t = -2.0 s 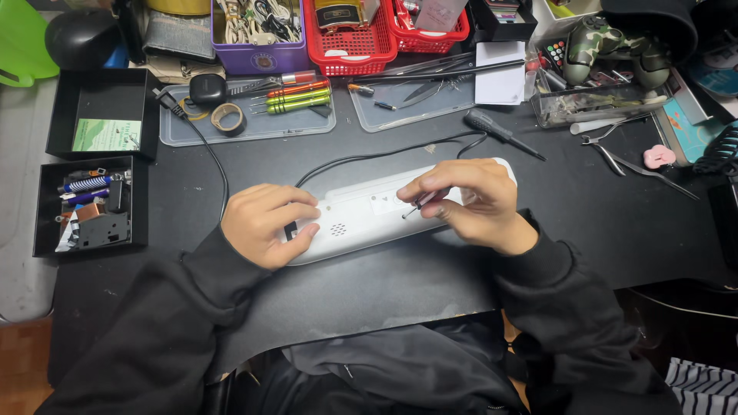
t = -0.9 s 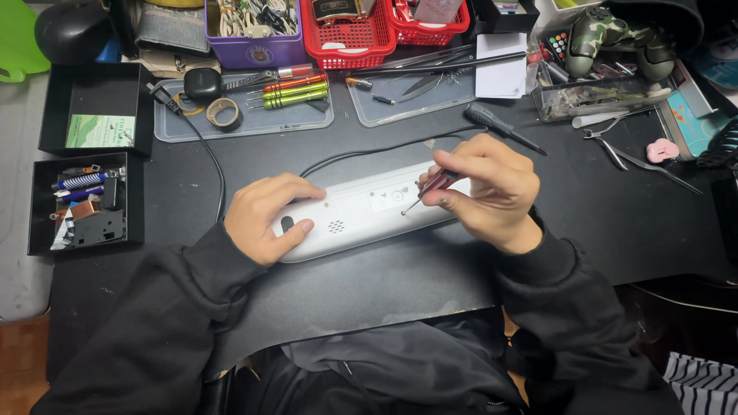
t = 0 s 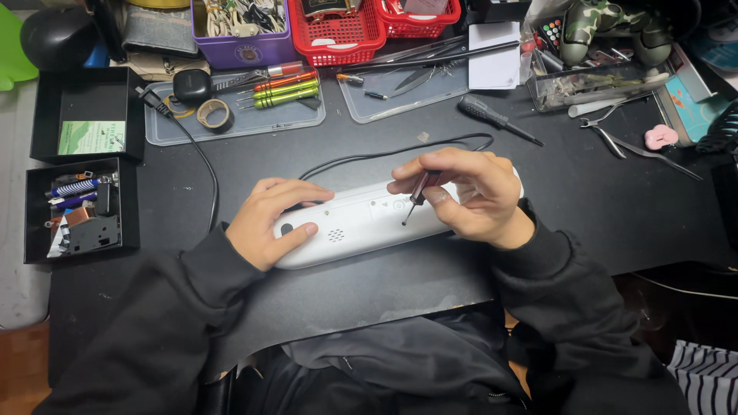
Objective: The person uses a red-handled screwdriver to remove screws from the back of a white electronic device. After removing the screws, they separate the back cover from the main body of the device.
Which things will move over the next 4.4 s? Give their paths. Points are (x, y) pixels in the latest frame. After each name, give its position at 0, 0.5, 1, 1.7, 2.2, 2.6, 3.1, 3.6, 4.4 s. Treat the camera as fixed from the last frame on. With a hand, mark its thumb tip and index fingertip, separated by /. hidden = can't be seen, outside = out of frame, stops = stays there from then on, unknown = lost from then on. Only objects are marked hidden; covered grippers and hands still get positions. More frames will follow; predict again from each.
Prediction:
white electronic device: (390, 214) (392, 215) (391, 215) (388, 203) (391, 199) stops
red-handled screwdriver: (419, 194) (422, 195) (423, 190) (417, 184) (428, 183) (426, 178) (428, 177) (424, 176) (428, 182)
black power cord: (346, 159) (346, 160) (336, 145) (346, 154) stops
left hand: (317, 225)/(332, 199) (327, 263)/(329, 183) (307, 229)/(290, 171) (335, 251)/(331, 195) (330, 247)/(330, 197) (328, 243)/(328, 199) (326, 241)/(330, 199) (327, 240)/(329, 197) (324, 238)/(326, 186)
right hand: (426, 189)/(421, 159) (408, 201)/(416, 182) (412, 190)/(418, 166) (416, 189)/(418, 160) (435, 193)/(433, 160) (421, 184)/(430, 143) (450, 167)/(439, 151) (421, 182)/(430, 140) (420, 191)/(435, 169)

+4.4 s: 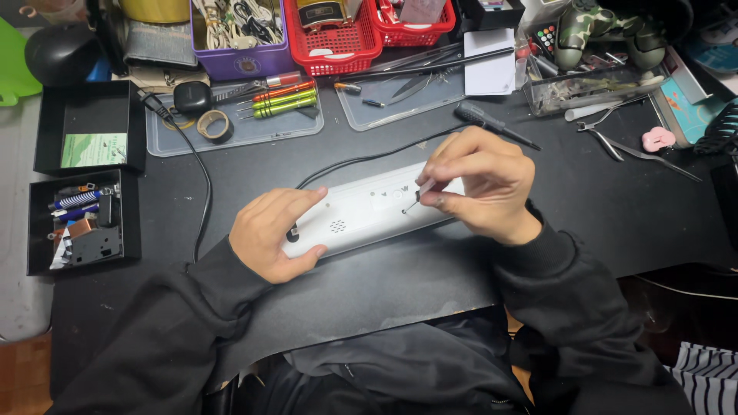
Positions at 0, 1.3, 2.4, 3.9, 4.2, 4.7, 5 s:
red-handled screwdriver: (424, 189) (424, 178) (426, 171) (431, 178) (426, 172) stops
right hand: (417, 198)/(431, 176) (431, 172)/(431, 130) (419, 173)/(442, 131) (460, 162)/(442, 141) (425, 175)/(439, 120) (419, 175)/(437, 133) (442, 160)/(436, 118)

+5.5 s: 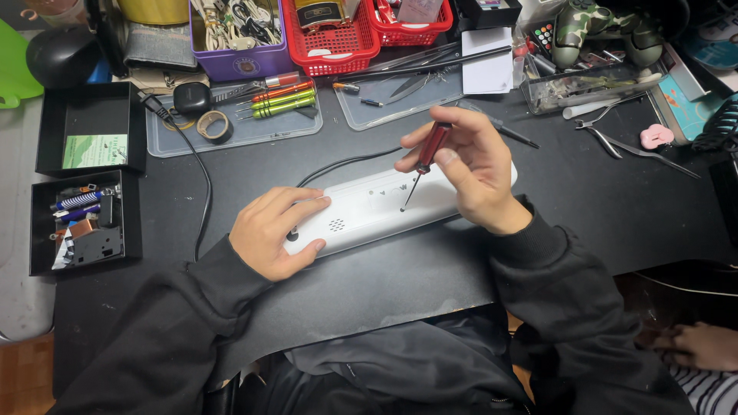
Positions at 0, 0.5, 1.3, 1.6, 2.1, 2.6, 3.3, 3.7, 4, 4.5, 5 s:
red-handled screwdriver: (424, 165) (425, 156) (436, 153) (437, 149) (443, 135) (390, 185) (440, 137) (436, 138) (437, 138) (458, 121) (450, 129)
small dark screw: (402, 210) (402, 209) (402, 208) (403, 209) (381, 200) (329, 240) hidden hidden hidden hidden hidden
left hand: (323, 239)/(327, 203) (323, 240)/(328, 203) (323, 240)/(328, 203) (323, 240)/(328, 203) (317, 240)/(320, 202) (334, 242)/(325, 232) (243, 144)/(238, 126) (258, 137)/(261, 114) (259, 139)/(263, 120) (268, 139)/(268, 120) (286, 162)/(294, 155)
right hand: (440, 151)/(434, 108) (427, 151)/(438, 90) (446, 141)/(451, 86) (440, 135)/(452, 85) (455, 118)/(477, 80) (402, 177)/(424, 144) (460, 127)/(487, 96) (456, 126)/(483, 94) (458, 127)/(483, 94) (476, 108)/(506, 80) (442, 123)/(477, 89)

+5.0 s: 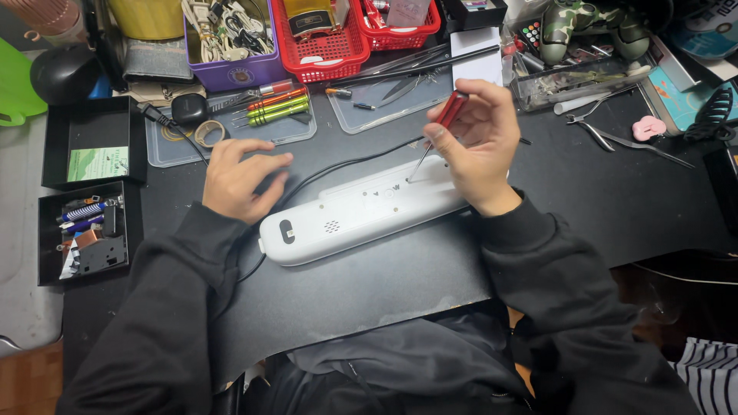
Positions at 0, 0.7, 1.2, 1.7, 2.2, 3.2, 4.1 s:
red-handled screwdriver: (437, 130) (426, 141) (426, 141) (426, 143) (422, 148) (431, 150) (424, 153)
left hand: (282, 168)/(289, 161) (291, 180)/(298, 168) (281, 183)/(298, 165) (301, 273)/(314, 216) (318, 263)/(309, 221) stops
right hand: (429, 125)/(461, 90) (411, 149)/(444, 101) (413, 152)/(442, 105) (415, 148)/(443, 105) (414, 154)/(435, 115) (421, 155)/(444, 125) (425, 153)/(424, 124)

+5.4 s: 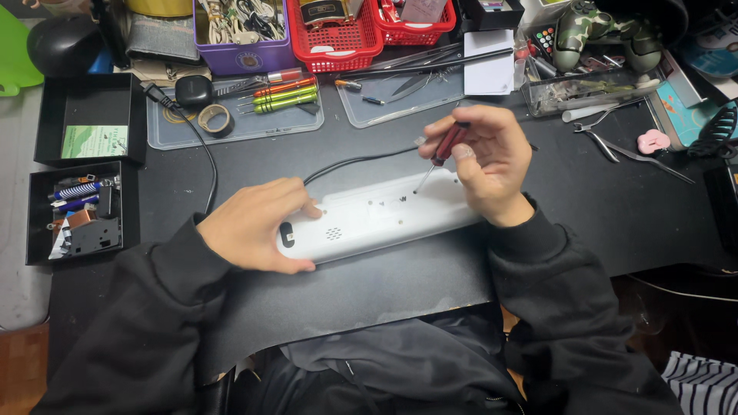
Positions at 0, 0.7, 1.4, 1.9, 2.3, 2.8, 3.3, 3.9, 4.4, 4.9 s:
white electronic device: (387, 217) (379, 239) stops
red-handled screwdriver: (439, 157) (426, 172) stops
left hand: (313, 265)/(314, 214) (313, 231)/(301, 242) (319, 221)/(318, 224) stops
right hand: (455, 143)/(458, 114) (427, 161)/(437, 126) (422, 179)/(435, 149) (445, 163)/(443, 133) (426, 174)/(439, 139) (452, 160)/(441, 142) (436, 167)/(442, 122) (425, 170)/(429, 125) (423, 174)/(436, 140) (439, 165)/(436, 130)

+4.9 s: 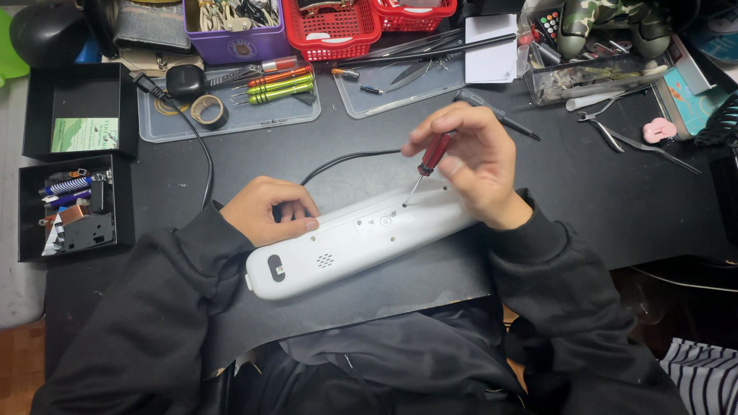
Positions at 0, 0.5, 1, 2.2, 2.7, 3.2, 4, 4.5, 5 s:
red-handled screwdriver: (426, 168) (426, 166) (428, 164) (425, 158) (427, 159) (430, 155) (435, 147) (428, 157) (426, 163)
right hand: (440, 158)/(437, 122) (446, 153)/(441, 113) (443, 153)/(448, 95) (423, 157)/(442, 93) (441, 148)/(437, 109) (450, 136)/(448, 91) (424, 134)/(448, 92) (419, 149)/(444, 100) (415, 159)/(437, 119)

